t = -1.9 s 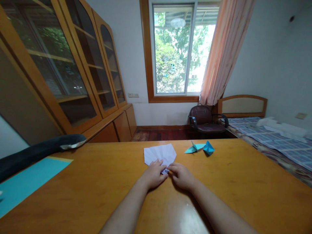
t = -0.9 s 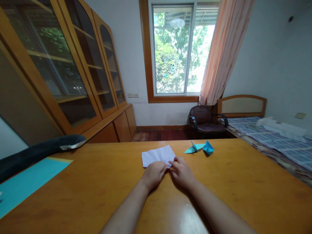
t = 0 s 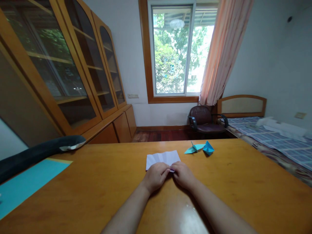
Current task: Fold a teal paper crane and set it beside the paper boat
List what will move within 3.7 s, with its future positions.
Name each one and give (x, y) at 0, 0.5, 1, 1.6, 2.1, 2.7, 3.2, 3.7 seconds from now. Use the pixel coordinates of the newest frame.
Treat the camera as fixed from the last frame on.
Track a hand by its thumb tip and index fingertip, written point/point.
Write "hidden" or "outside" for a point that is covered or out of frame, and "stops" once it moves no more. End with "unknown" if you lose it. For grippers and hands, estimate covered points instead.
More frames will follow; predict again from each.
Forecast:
left hand: (170, 170)/(171, 173) (167, 179)/(167, 170) (159, 171)/(164, 172) (160, 168)/(164, 163) (158, 166)/(160, 157) (158, 167)/(159, 163) (159, 169)/(160, 166) (165, 172)/(168, 173)
right hand: (173, 172)/(169, 174) (176, 171)/(170, 170) (176, 170)/(171, 167) (177, 168)/(173, 168) (177, 166)/(172, 165) (179, 168)/(176, 169) (178, 169)/(176, 172) (176, 170)/(173, 173)

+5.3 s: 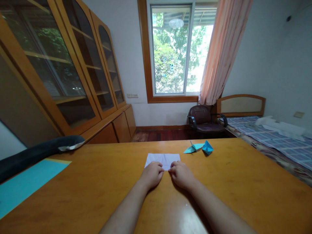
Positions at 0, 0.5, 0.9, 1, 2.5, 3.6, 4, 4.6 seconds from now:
left hand: (163, 171)/(165, 175) (159, 171)/(160, 176) (154, 169)/(154, 172) (154, 169)/(153, 172) (156, 169)/(160, 170) (162, 167)/(161, 169) (165, 170)/(160, 166) (166, 172)/(160, 164)
right hand: (171, 172)/(169, 175) (178, 170)/(175, 173) (179, 170)/(176, 172) (180, 170)/(176, 172) (179, 168)/(177, 169) (170, 175)/(169, 177) (170, 179)/(165, 183) (172, 173)/(169, 177)

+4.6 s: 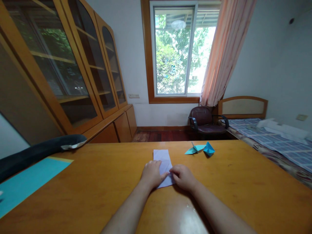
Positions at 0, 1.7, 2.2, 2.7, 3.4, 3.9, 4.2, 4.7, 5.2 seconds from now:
lavender origami paper: (164, 166) (168, 178) (168, 177) (168, 178) (166, 178) (168, 179) stops
right hand: (173, 174)/(171, 178) (173, 175)/(166, 173) (179, 175)/(172, 173) (177, 176)/(170, 175) (177, 170)/(174, 172) (175, 178)/(171, 178) (174, 172)/(172, 175) (175, 168)/(171, 167) (176, 169)/(173, 171)

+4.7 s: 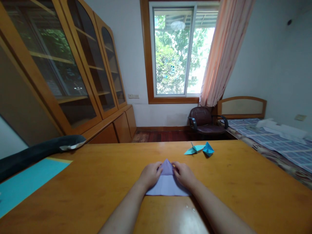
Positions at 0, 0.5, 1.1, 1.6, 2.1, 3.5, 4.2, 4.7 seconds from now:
lavender origami paper: (167, 181) (166, 181) (167, 181) (169, 181) (167, 176) (167, 173) (167, 172) (168, 174)
left hand: (163, 168)/(164, 166) (160, 169)/(161, 170) (163, 172)/(164, 175) (168, 176)/(170, 176) (165, 171)/(167, 166) (171, 180)/(167, 166) (169, 181)/(165, 166) (169, 175)/(164, 169)
right hand: (174, 168)/(171, 167) (176, 170)/(173, 171) (176, 171)/(173, 173) (175, 170)/(173, 173) (172, 172)/(170, 174) (172, 172)/(167, 167) (175, 172)/(174, 165) (177, 167)/(178, 166)

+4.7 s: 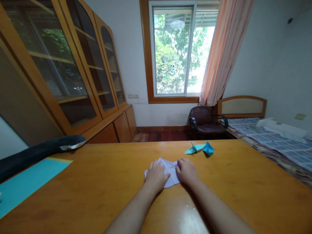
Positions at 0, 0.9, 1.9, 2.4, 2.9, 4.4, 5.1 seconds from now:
lavender origami paper: (169, 174) (170, 179) (170, 180) (170, 180) (171, 180) (162, 175) (163, 175)
left hand: (170, 174)/(164, 168) (169, 176)/(174, 171) (168, 176)/(174, 170) (168, 176)/(173, 168) (169, 175)/(174, 169) (154, 167)/(155, 168) (156, 166)/(159, 167)
right hand: (178, 166)/(178, 165) (176, 167)/(173, 160) (174, 169)/(172, 171) (175, 169)/(173, 171) (174, 170)/(171, 170) (171, 175)/(168, 170) (171, 174)/(167, 169)

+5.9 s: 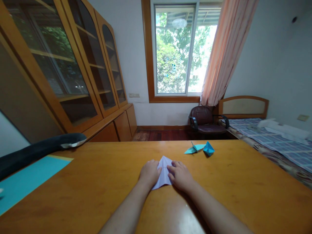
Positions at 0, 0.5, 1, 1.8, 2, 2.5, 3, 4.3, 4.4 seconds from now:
lavender origami paper: (164, 174) (164, 174) (166, 173) (166, 172) (166, 172) (166, 173) (170, 177) (173, 182) (173, 182)
left hand: (160, 167)/(158, 167) (158, 168)/(159, 168) (159, 168)/(160, 171) (161, 174)/(160, 175) (160, 174)/(160, 175) (163, 172)/(160, 173) (169, 174)/(164, 174) (169, 178)/(167, 179) (169, 178)/(168, 179)

